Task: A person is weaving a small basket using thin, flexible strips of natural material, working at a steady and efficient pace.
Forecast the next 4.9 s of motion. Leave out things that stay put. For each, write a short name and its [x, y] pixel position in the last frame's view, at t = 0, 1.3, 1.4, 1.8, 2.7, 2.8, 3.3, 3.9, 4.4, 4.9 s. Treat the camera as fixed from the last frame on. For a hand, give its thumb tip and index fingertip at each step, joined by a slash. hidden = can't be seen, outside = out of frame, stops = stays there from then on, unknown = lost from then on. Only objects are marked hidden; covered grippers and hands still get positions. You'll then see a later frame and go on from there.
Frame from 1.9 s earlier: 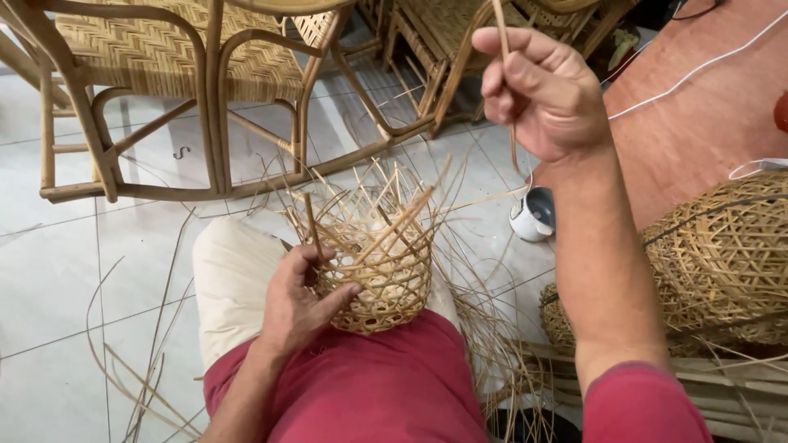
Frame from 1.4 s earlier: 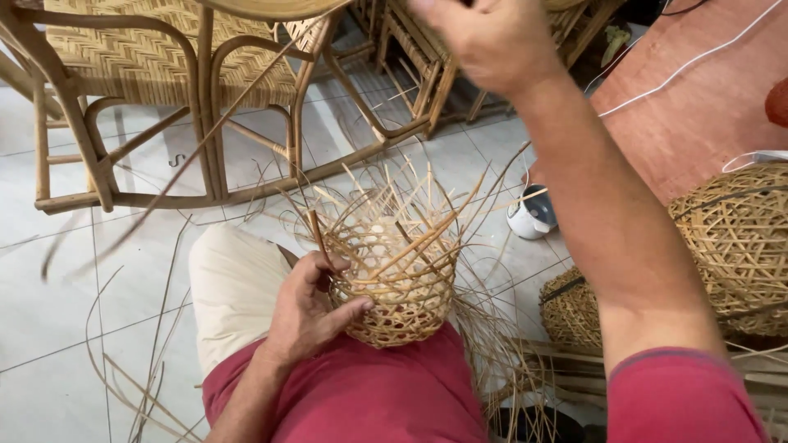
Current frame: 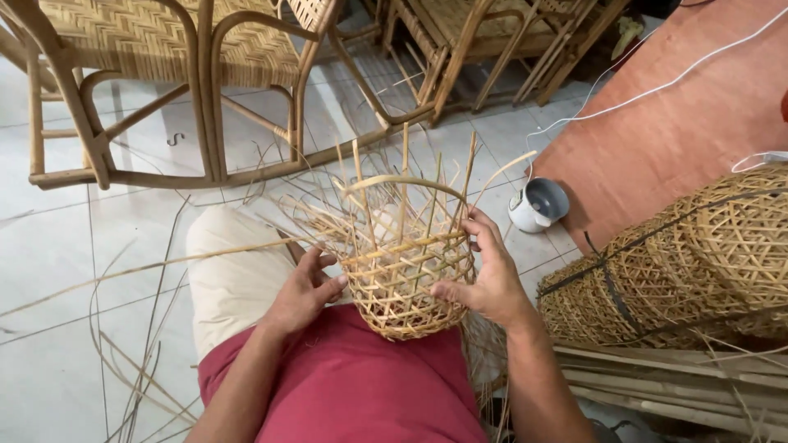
small unfinished woven basket: [406, 273] [398, 283] [398, 282] [397, 288] [398, 278] stops
long thin weaving strip: [289, 241] [212, 187] [181, 188] [239, 249] [273, 206] [274, 213] stops
left hand: [345, 281]/[322, 244] [161, 187]/[181, 159] [115, 191]/[140, 158] [236, 288]/[187, 229] [274, 331]/[246, 300] [275, 331]/[252, 302] [276, 330]/[257, 303] [278, 329]/[262, 303] [295, 355]/[300, 332] [247, 417]/[250, 393]
right hand: [430, 294]/[462, 224] [420, 304]/[447, 228] [419, 305]/[446, 227] [414, 309]/[443, 230] [419, 290]/[443, 220] stops

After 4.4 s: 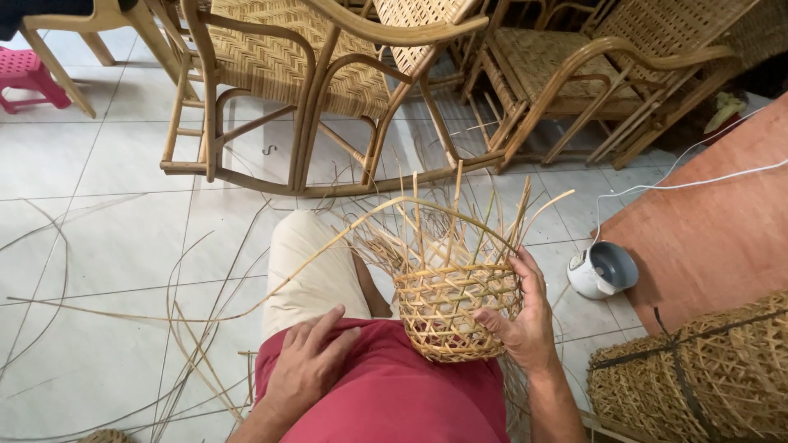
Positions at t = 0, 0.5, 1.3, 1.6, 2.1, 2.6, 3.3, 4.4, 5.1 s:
small unfinished woven basket: [458, 302] [456, 301] [460, 301] [458, 301] [457, 300] [459, 301] [464, 310] [453, 311] [445, 313]
long thin weaving strip: [355, 225] [354, 223] [361, 223] [356, 222] [354, 223] [334, 225] [328, 237] [329, 243] [320, 223]
left hand: [345, 352]/[354, 331] [293, 398]/[301, 376] [337, 357]/[342, 333] [332, 361]/[329, 331] [393, 338]/[397, 310] [450, 325]/[449, 269] [464, 363]/[460, 272] [426, 353]/[438, 264] [413, 350]/[423, 268]
right hand: [481, 312]/[510, 255] [478, 311]/[509, 254] [484, 311]/[514, 256] [480, 311]/[510, 255] [479, 312]/[510, 257] [451, 320]/[499, 259] [482, 316]/[519, 266] [475, 307]/[514, 250] [475, 313]/[505, 266]

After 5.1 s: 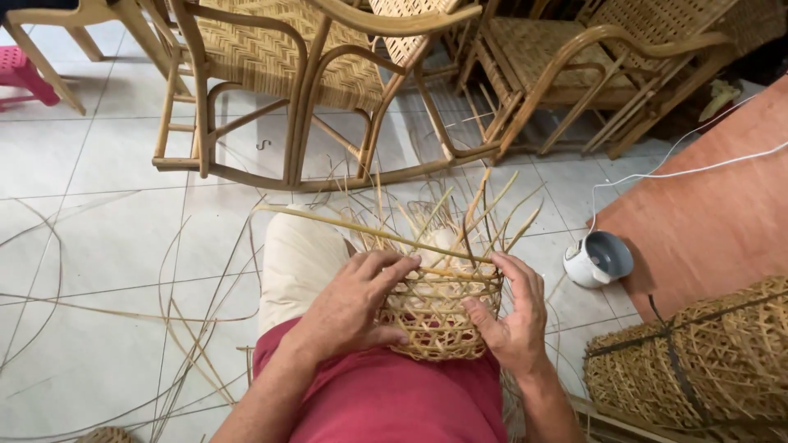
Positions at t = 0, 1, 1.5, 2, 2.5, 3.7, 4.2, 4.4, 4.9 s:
small unfinished woven basket: [440, 304] [442, 294] [454, 297] [448, 301] [442, 312] [436, 306] stops
left hand: [409, 342]/[418, 260] [382, 321]/[386, 264] [441, 302]/[445, 251] [439, 301]/[443, 254] [453, 312]/[448, 267] [421, 293]/[410, 243] [421, 289]/[417, 251] [426, 288]/[428, 255] [422, 295]/[419, 251]
right hand: [470, 303]/[499, 257] [469, 294]/[503, 261] [466, 299]/[509, 266] [465, 298]/[471, 265] [460, 305]/[471, 273] stops

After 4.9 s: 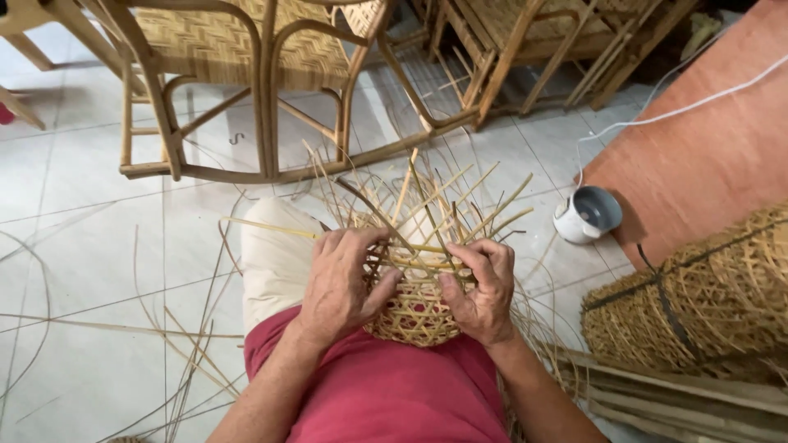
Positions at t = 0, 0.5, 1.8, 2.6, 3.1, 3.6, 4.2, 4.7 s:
long thin weaving strip: [277, 228] [275, 235] [272, 237] [277, 233] [279, 236] [281, 240] [281, 248] [277, 254]
left hand: [398, 277]/[389, 234] [400, 273]/[390, 241] [400, 276]/[387, 228] [400, 278]/[398, 241] [401, 279]/[397, 242] [407, 282]/[388, 227] [414, 308]/[399, 224] [410, 307]/[389, 219]
right hand: [442, 276]/[449, 247] [445, 278]/[448, 250] [596, 311]/[575, 256] [434, 280]/[436, 253] [463, 274]/[478, 240] [464, 283]/[485, 242] [464, 288]/[488, 240] [446, 298]/[482, 240]

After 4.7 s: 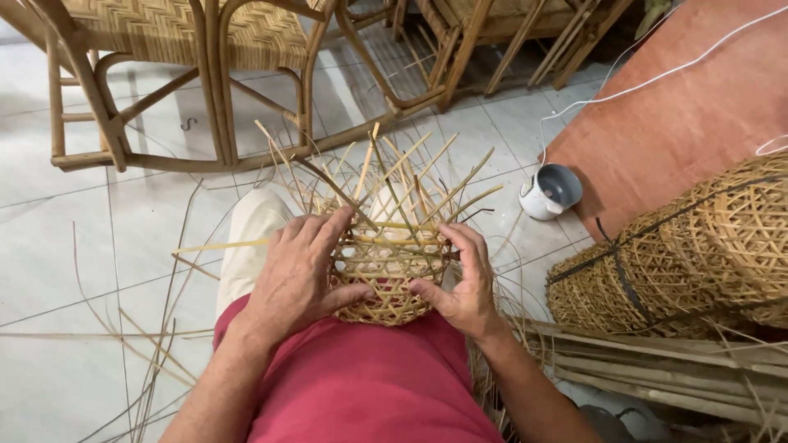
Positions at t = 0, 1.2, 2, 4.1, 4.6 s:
long thin weaving strip: [228, 246] [238, 248] [239, 218] [225, 222] [224, 222]
left hand: [375, 292]/[349, 203] [376, 289]/[358, 209] [378, 282]/[361, 218] unknown
right hand: [411, 281]/[446, 221] [418, 282]/[448, 220] [418, 279]/[449, 222] [404, 257]/[404, 225] [402, 257]/[402, 225]

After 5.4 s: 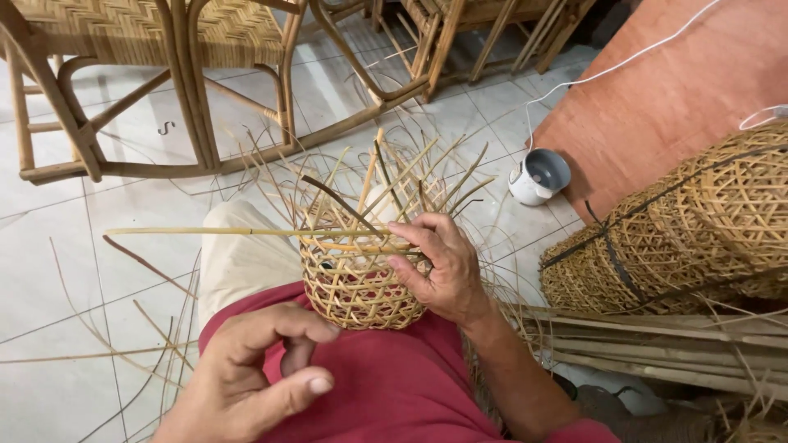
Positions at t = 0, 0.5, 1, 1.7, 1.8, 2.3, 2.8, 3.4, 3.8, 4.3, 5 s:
small unfinished woven basket: [364, 268] [368, 273] [370, 272] [380, 272] [381, 274] [378, 273] [383, 272] [382, 274] [383, 271] [389, 275] [390, 279]
long thin weaving strip: [207, 230] [214, 231] [212, 232] [213, 216] [213, 228] [221, 230] [216, 242] [226, 221] [217, 230] [222, 238] [224, 236]
left hand: [327, 380]/[333, 340] [328, 367]/[330, 333] [342, 302]/[331, 264] [374, 264]/[367, 235] [375, 264]/[368, 236] [372, 265]/[358, 227] [372, 268]/[359, 225] [365, 264]/[361, 229] [361, 273]/[352, 237] [379, 280]/[368, 248] [392, 240]/[381, 234]
right hand: [389, 260]/[393, 225] [392, 262]/[395, 227] [390, 262]/[394, 227] [398, 260]/[392, 230] [399, 261]/[393, 231] [398, 261]/[394, 232] [399, 257]/[401, 224] [394, 262]/[412, 238] [417, 257]/[437, 219] [408, 255]/[419, 215] [398, 255]/[409, 231]

